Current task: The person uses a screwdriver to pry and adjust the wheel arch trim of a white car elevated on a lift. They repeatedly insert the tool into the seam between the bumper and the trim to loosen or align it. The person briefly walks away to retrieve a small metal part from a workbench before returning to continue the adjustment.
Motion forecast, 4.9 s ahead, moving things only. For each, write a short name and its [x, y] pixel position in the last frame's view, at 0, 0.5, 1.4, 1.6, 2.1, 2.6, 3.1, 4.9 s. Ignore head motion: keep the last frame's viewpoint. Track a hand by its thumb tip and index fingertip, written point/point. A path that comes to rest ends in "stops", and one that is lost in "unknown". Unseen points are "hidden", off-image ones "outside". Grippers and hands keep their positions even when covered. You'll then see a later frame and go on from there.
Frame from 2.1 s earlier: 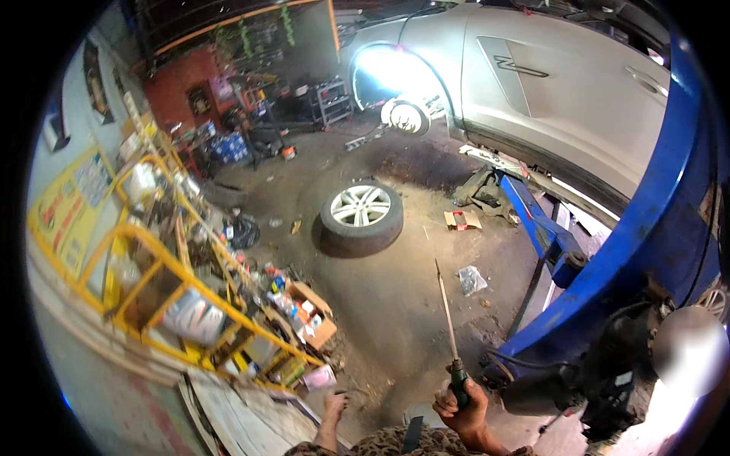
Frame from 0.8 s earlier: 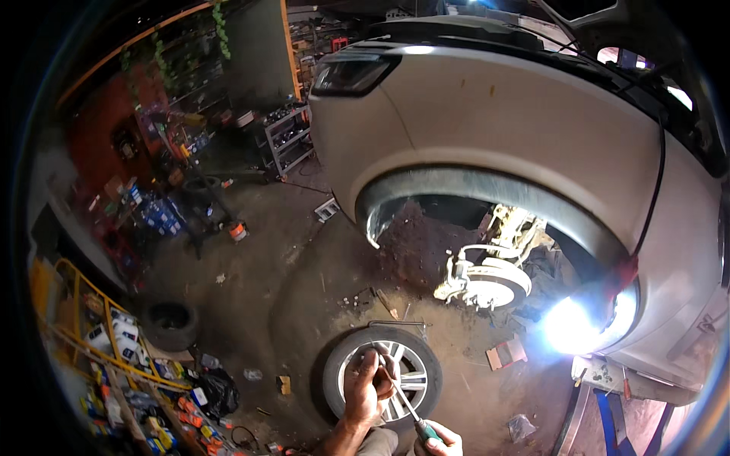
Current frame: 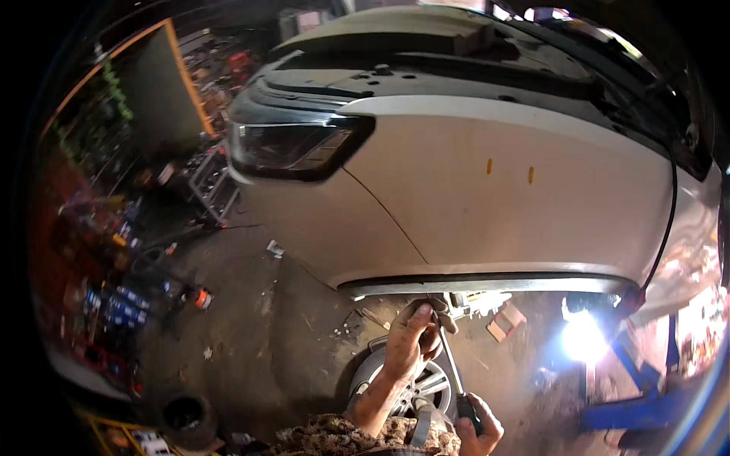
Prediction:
long green-handled screwdriver: [456, 378] [423, 380] [412, 374] [414, 374] [413, 367] [420, 364] [415, 372] [421, 365]
left hand: [425, 308]/[442, 308] [422, 301]/[437, 312] [417, 291]/[441, 298] [417, 290]/[441, 294] [413, 287]/[425, 306] [421, 283]/[424, 309] [425, 289]/[428, 318] [419, 284]/[446, 297]
right hand: [459, 419]/[472, 397] [411, 426]/[435, 413] [397, 425]/[414, 409] [417, 423]/[415, 400] [392, 420]/[415, 403] [428, 411]/[410, 391] [402, 418]/[409, 402] [434, 409]/[412, 391]

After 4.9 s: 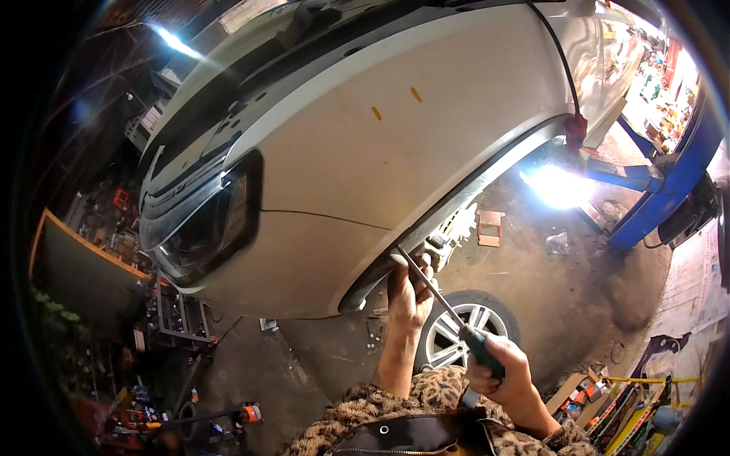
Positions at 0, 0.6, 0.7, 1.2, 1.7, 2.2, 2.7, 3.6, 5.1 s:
left hand: [393, 255]/[424, 247] [392, 257]/[416, 249] [392, 259]/[416, 253] [392, 257]/[420, 251] [389, 257]/[413, 252] [387, 255]/[414, 251] [386, 249]/[407, 255] [342, 311]/[359, 304] [349, 301]/[366, 310]
right hand: [495, 336]/[465, 339] [475, 345]/[468, 335] [469, 351]/[472, 331] [469, 352]/[476, 327] [488, 332]/[468, 329] [478, 340]/[473, 321] [469, 349]/[471, 326] [473, 348]/[474, 325] [480, 347]/[476, 326]

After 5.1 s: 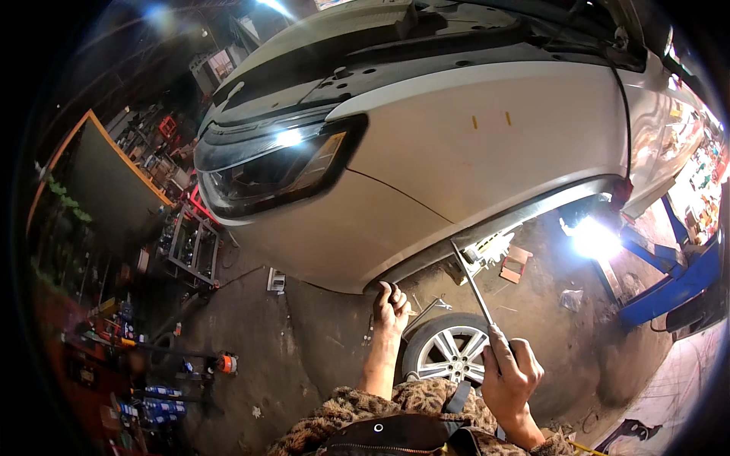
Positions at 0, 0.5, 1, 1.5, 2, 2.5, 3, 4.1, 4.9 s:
long green-handled screwdriver: [482, 307] [481, 312] [549, 345] [579, 348] [588, 346] [632, 307] [615, 268] [621, 287] [604, 294]
left hand: [379, 281]/[392, 295] [387, 281]/[404, 290] [507, 253]/[515, 259] [538, 204]/[541, 221] [605, 212]/[599, 205] [603, 207]/[596, 225] [533, 210]/[544, 221] [540, 211]/[547, 216] [511, 207]/[521, 206]
right hand: [492, 353]/[497, 332] [489, 354]/[497, 328] [547, 380]/[551, 361] [575, 378]/[577, 363] [580, 376]/[586, 362] [626, 334]/[628, 323] [620, 292]/[619, 276] [628, 314]/[624, 296] [615, 322]/[611, 308]

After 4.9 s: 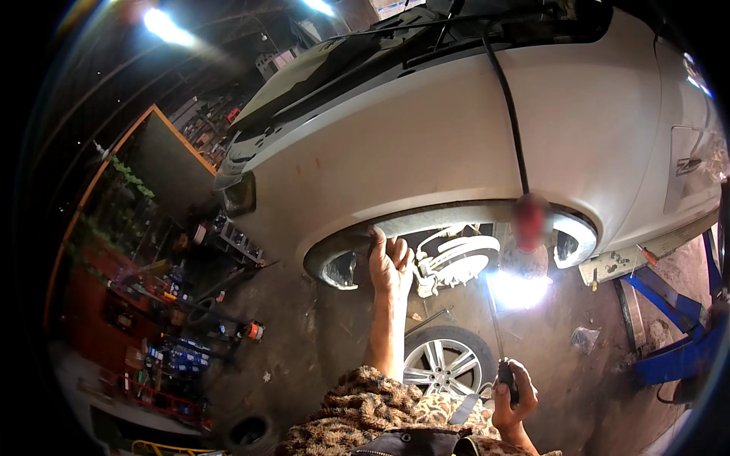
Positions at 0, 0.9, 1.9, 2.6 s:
long green-handled screwdriver: [501, 348] [433, 305] [437, 297] [439, 312]
left hand: [367, 231]/[390, 231] [344, 235]/[372, 232] [341, 216]/[376, 238] [352, 226]/[367, 249]
right hand: [501, 386]/[510, 367] [446, 339]/[449, 316] [442, 328]/[445, 304] [442, 332]/[441, 309]

